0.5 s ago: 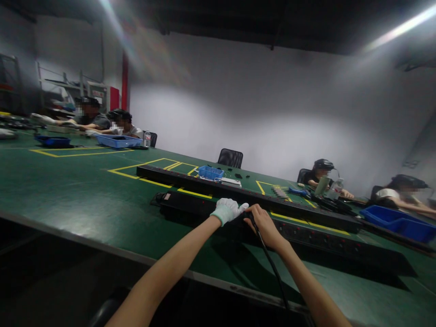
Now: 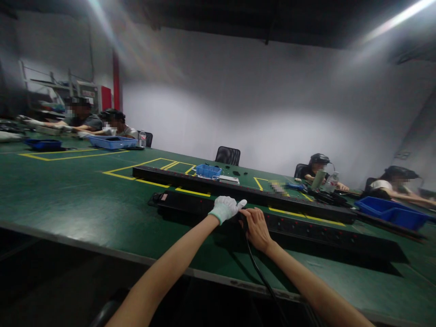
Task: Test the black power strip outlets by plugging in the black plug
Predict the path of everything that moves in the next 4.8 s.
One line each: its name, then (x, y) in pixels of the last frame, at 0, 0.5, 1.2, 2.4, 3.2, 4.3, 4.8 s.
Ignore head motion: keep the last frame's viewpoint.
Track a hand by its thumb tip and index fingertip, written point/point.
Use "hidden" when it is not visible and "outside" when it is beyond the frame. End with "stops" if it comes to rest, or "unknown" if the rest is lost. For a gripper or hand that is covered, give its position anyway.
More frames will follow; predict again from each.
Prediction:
right hand: (244, 221)/(240, 210) (247, 222)/(245, 209) (250, 225)/(246, 210) (251, 224)/(248, 207) stops

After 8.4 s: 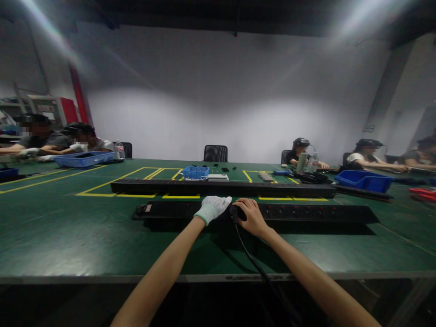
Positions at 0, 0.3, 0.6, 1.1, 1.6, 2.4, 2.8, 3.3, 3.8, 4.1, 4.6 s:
black plug with cord: (236, 212) (236, 212) (236, 212) (237, 213) (236, 213) (233, 210) (224, 208) (225, 208) (218, 215) (216, 213) (228, 207)
left hand: (226, 203)/(230, 200) (228, 203)/(229, 200) (230, 202)/(226, 202) (228, 199)/(222, 201) (224, 199)/(219, 199) unknown
right hand: (239, 216)/(233, 205) (239, 217)/(233, 205) (239, 216)/(233, 205) (239, 216)/(233, 204) (237, 217)/(232, 203) (231, 213)/(228, 204) (223, 210)/(216, 202) (225, 209)/(214, 205) (221, 219)/(210, 208) (213, 221)/(211, 204) (228, 209)/(224, 199)

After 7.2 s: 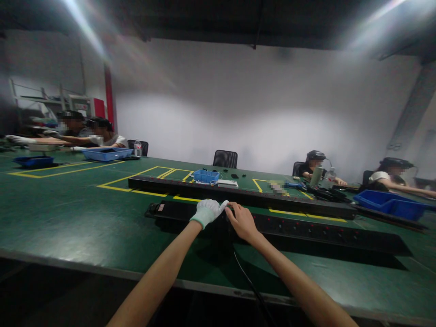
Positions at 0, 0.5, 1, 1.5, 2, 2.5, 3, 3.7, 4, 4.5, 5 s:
black plug with cord: (230, 214) (227, 217) (227, 220) (230, 224) (231, 223) stops
left hand: (226, 205)/(218, 207) (219, 211)/(216, 206) (220, 211)/(215, 208) (226, 204)/(217, 207) (221, 207)/(223, 203) (224, 208)/(223, 205) (227, 208)/(222, 209) (230, 210)/(221, 211) (229, 210)/(222, 211) stops
right hand: (229, 208)/(229, 204) (222, 208)/(225, 211) (223, 207)/(226, 212) (235, 226)/(227, 216) (234, 230)/(227, 217) (233, 228)/(229, 211) (232, 227)/(234, 205) stops

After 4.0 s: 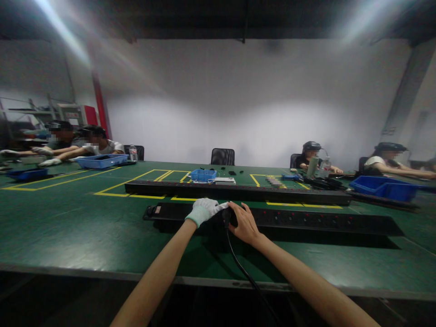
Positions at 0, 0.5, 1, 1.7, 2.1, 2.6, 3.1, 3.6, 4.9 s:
right hand: (229, 222)/(227, 203) (229, 222)/(226, 202) (228, 221)/(227, 202) (231, 222)/(221, 204) (232, 223)/(222, 202) (231, 223)/(223, 202) (229, 225)/(217, 208) (222, 222)/(212, 214) (222, 225)/(217, 223)

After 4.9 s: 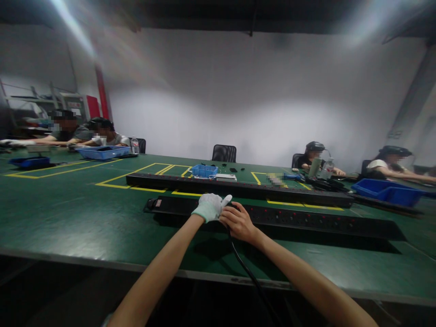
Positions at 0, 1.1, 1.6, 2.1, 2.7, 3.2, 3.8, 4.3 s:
black plug with cord: (229, 213) (228, 214) (230, 214) (252, 217) (253, 217) (250, 213) (240, 206) (234, 217)
black power strip with red switches: (259, 216) (259, 217) (260, 217) (283, 221) (285, 222) (283, 221) stops
left hand: (229, 206)/(222, 204) (218, 203)/(228, 197) (218, 201)/(226, 195) (242, 203)/(233, 207) (236, 204)/(224, 208) (237, 202)/(223, 208) (234, 200)/(226, 205) (233, 202)/(228, 201)
right hand: (224, 221)/(218, 219) (225, 222)/(220, 222) (230, 224)/(231, 204) (255, 227)/(253, 207) (249, 221)/(251, 212) (248, 216)/(245, 202) (235, 208)/(235, 203) (236, 218)/(231, 209)

